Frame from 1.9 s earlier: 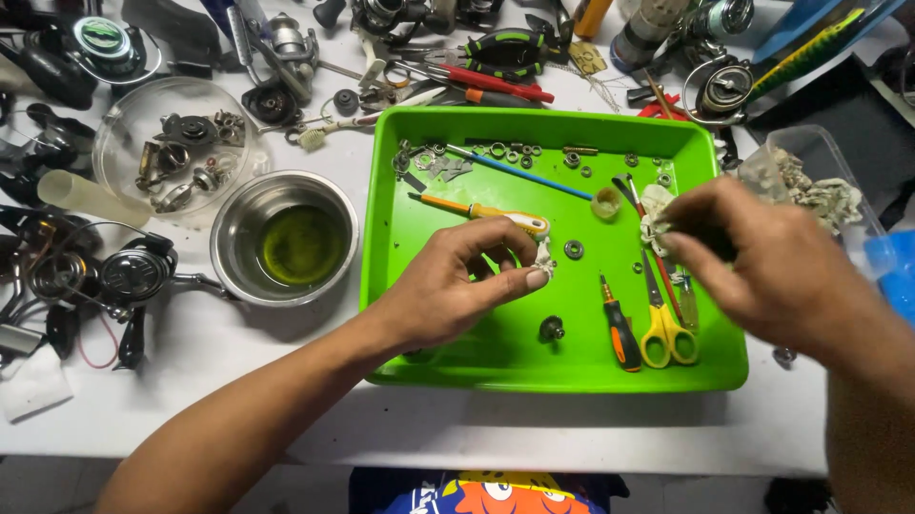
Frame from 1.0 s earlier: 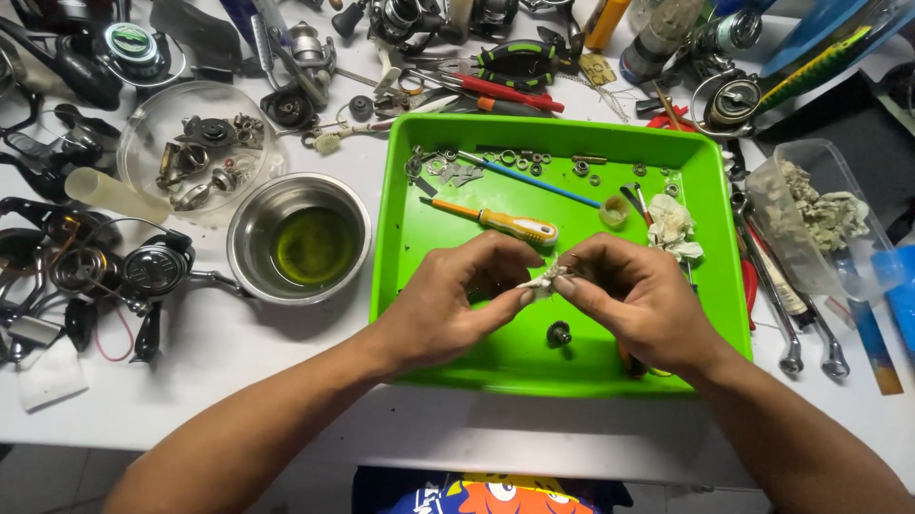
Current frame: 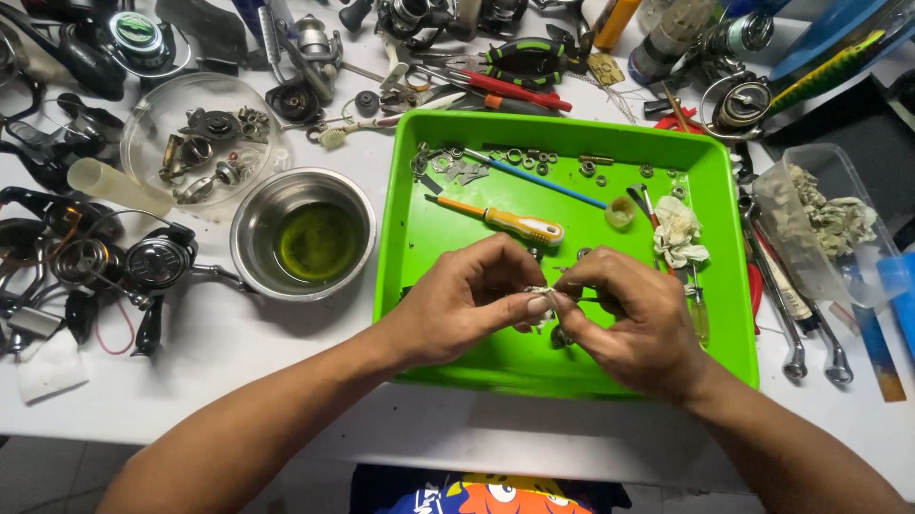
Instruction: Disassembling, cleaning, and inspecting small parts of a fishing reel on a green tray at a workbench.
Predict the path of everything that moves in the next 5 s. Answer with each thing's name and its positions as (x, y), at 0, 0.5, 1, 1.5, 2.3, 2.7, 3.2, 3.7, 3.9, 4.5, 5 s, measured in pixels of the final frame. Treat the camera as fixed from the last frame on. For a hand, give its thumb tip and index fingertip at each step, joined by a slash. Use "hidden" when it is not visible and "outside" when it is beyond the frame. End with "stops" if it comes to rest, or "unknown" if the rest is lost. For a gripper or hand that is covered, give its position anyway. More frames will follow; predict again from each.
small scrap of white tissue: (543, 296) (538, 301) (544, 297) (543, 289) (540, 304) (561, 284) (582, 264) (599, 247) (593, 251) (572, 264) (546, 279)
left hand: (544, 309)/(545, 285) (537, 302)/(542, 280) (538, 294)/(540, 289) (532, 293)/(532, 276) (538, 297)/(549, 265) (533, 295)/(543, 262) (538, 324)/(552, 248) (534, 290)/(541, 246) (531, 291)/(541, 246) (532, 289)/(539, 249) (541, 304)/(555, 276)
right hand: (552, 296)/(552, 286) (555, 302)/(552, 294) (558, 296)/(557, 288) (592, 268)/(576, 252) (532, 323)/(540, 294) (538, 311)/(533, 302) (542, 326)/(538, 314) (605, 257)/(607, 243) (598, 253)/(596, 242) (594, 256)/(599, 243) (555, 293)/(557, 271)

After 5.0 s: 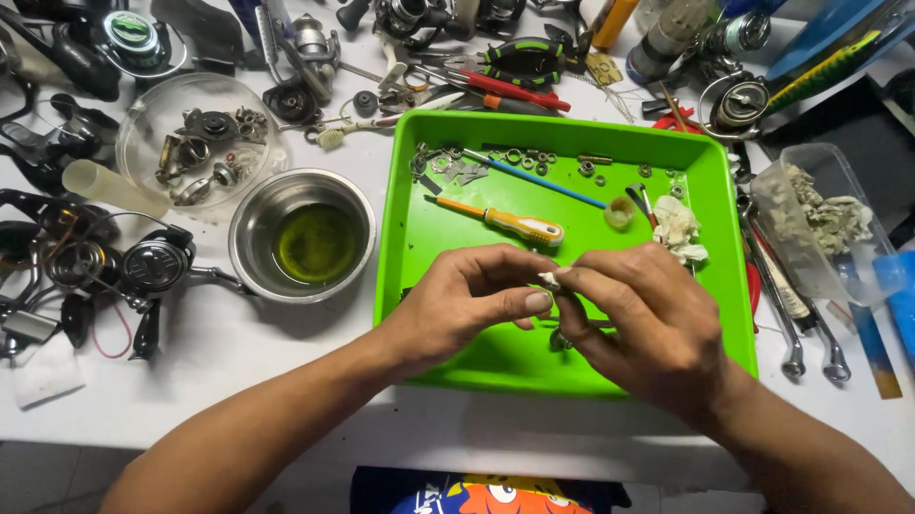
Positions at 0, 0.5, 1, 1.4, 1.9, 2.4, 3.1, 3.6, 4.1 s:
small scrap of white tissue: (549, 278) (542, 280) (551, 299) (549, 302) (556, 305) (552, 286) (553, 305) (549, 288) (553, 286)
small round metal bearing: hidden hidden hidden hidden (560, 310) (549, 286) (559, 306) (555, 294) (552, 283)
left hand: (544, 304)/(557, 276) (540, 303)/(540, 274) (545, 325)/(544, 300) (549, 325)/(547, 299) (551, 329)/(548, 305) (539, 312)/(544, 281) (546, 317)/(548, 299) (539, 301)/(547, 282) (534, 301)/(544, 271)
right hand: (559, 293)/(560, 271) (561, 293)/(553, 271) (565, 309)/(562, 297) (556, 312)/(564, 301) (557, 310)/(573, 313) (564, 302)/(565, 275) (558, 307)/(556, 304) (556, 293)/(555, 285) (566, 294)/(564, 279)

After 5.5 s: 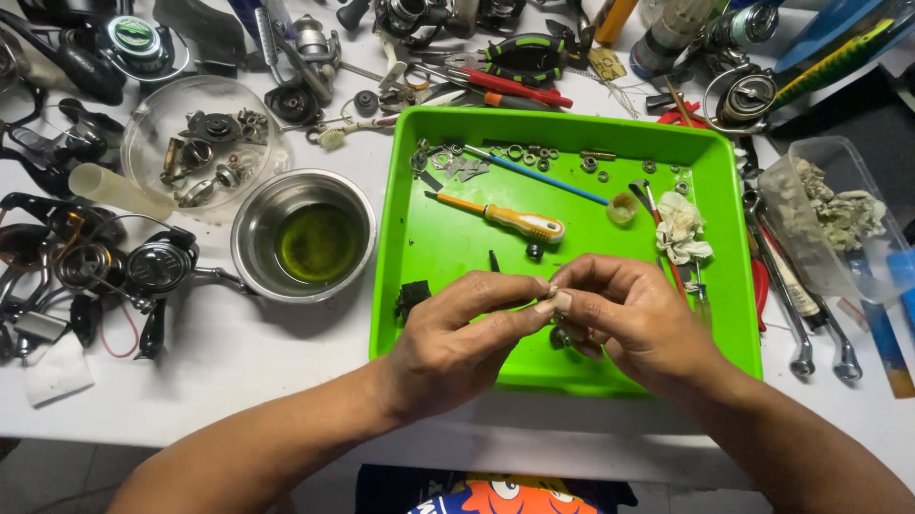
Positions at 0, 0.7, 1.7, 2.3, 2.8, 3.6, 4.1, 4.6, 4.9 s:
small scrap of white tissue: (552, 296) (552, 301) (590, 269) (571, 300) (563, 295) (563, 293) (554, 286) (602, 260) (585, 277)
small round metal bearing: hidden hidden (528, 276) (541, 300) (546, 299) (543, 299) (542, 291) (536, 277) (534, 289)
left hand: (521, 315)/(550, 307) (527, 328)/(549, 310) (509, 282)/(525, 259) (530, 312)/(540, 283) (533, 315)/(541, 283) (525, 302)/(538, 286) (525, 297)/(535, 282) (519, 289)/(532, 268) (533, 311)/(528, 254)
right hand: (559, 298)/(554, 296) (558, 305)/(556, 300) (606, 272)/(597, 257) (584, 295)/(580, 289) (572, 310)/(569, 294) (572, 296)/(574, 281) (563, 295)/(565, 277) (609, 273)/(618, 259) (593, 287)/(593, 263)

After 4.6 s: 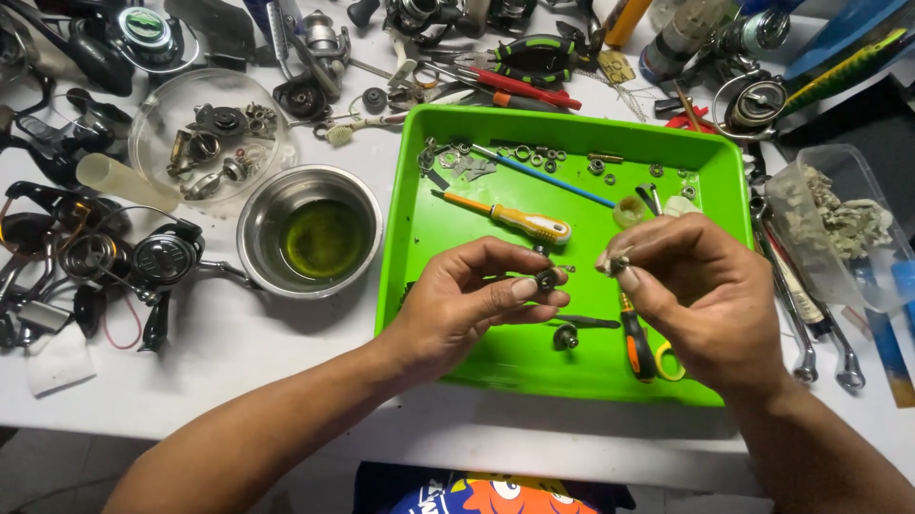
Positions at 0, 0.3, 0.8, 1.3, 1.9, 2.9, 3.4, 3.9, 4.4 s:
small scrap of white tissue: (613, 264) (594, 280) (568, 293) (868, 162) hidden hidden hidden hidden hidden
large crumpled white tissue: (682, 210) (682, 210) (682, 210) (682, 210) (682, 210) (765, 211) (708, 216) (697, 203) (700, 206)
small round metal bearing: (546, 280) (544, 292) (546, 304) (552, 323) (519, 284) hidden hidden hidden (519, 317)
left hand: (528, 291)/(542, 270) (543, 313)/(539, 256) (549, 323)/(536, 236) (556, 341)/(567, 271) (521, 298)/(538, 245) (514, 319)/(556, 308) (525, 329)/(555, 308) (535, 318)/(559, 286) (401, 204)/(383, 208)
right hand: (620, 277)/(630, 263) (603, 291)/(603, 266) (577, 299)/(579, 283) (876, 165)/(881, 165) (878, 175)/(895, 197) (760, 209)/(781, 197) (717, 218)/(727, 207) (696, 224)/(712, 204) (571, 361)/(580, 315)

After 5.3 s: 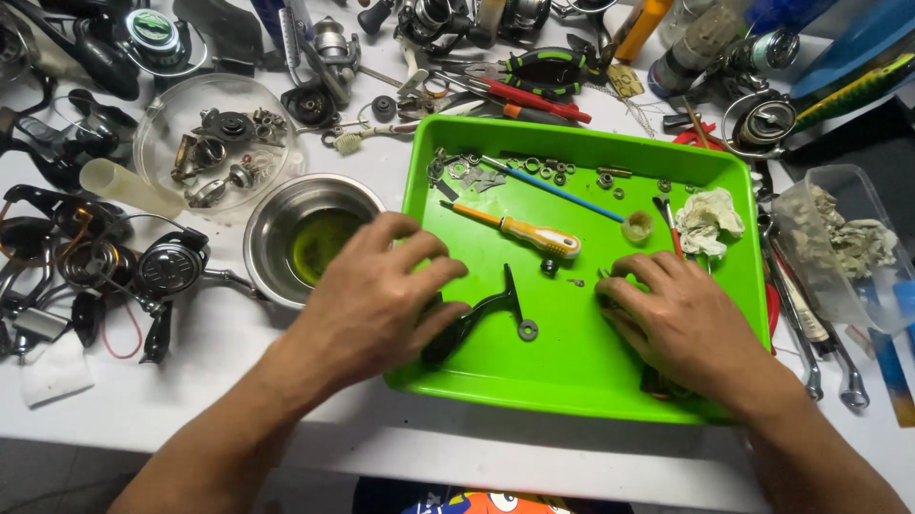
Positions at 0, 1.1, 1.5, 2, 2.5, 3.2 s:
small round metal bearing: (528, 330) (528, 330) (528, 330) (528, 330) (528, 330) (575, 310)
steel bowl: (316, 241) (316, 241) (316, 241) (320, 244) (322, 243) (309, 277)
black reel body: (452, 331) (451, 279) (450, 266) stops
yellow-handled screwdriver: (522, 231) (528, 212) (529, 189) stops
left hand: (467, 310)/(461, 270) (487, 249)/(508, 232) (451, 226)/(424, 222) (333, 183)/(336, 142) (318, 191)/(347, 180) (294, 211)/(319, 223)
right hand: (607, 314)/(604, 287) (608, 394)/(614, 365) (611, 361)/(617, 335) (586, 227)/(592, 206) (556, 313)/(548, 291) (574, 330)/(582, 296)

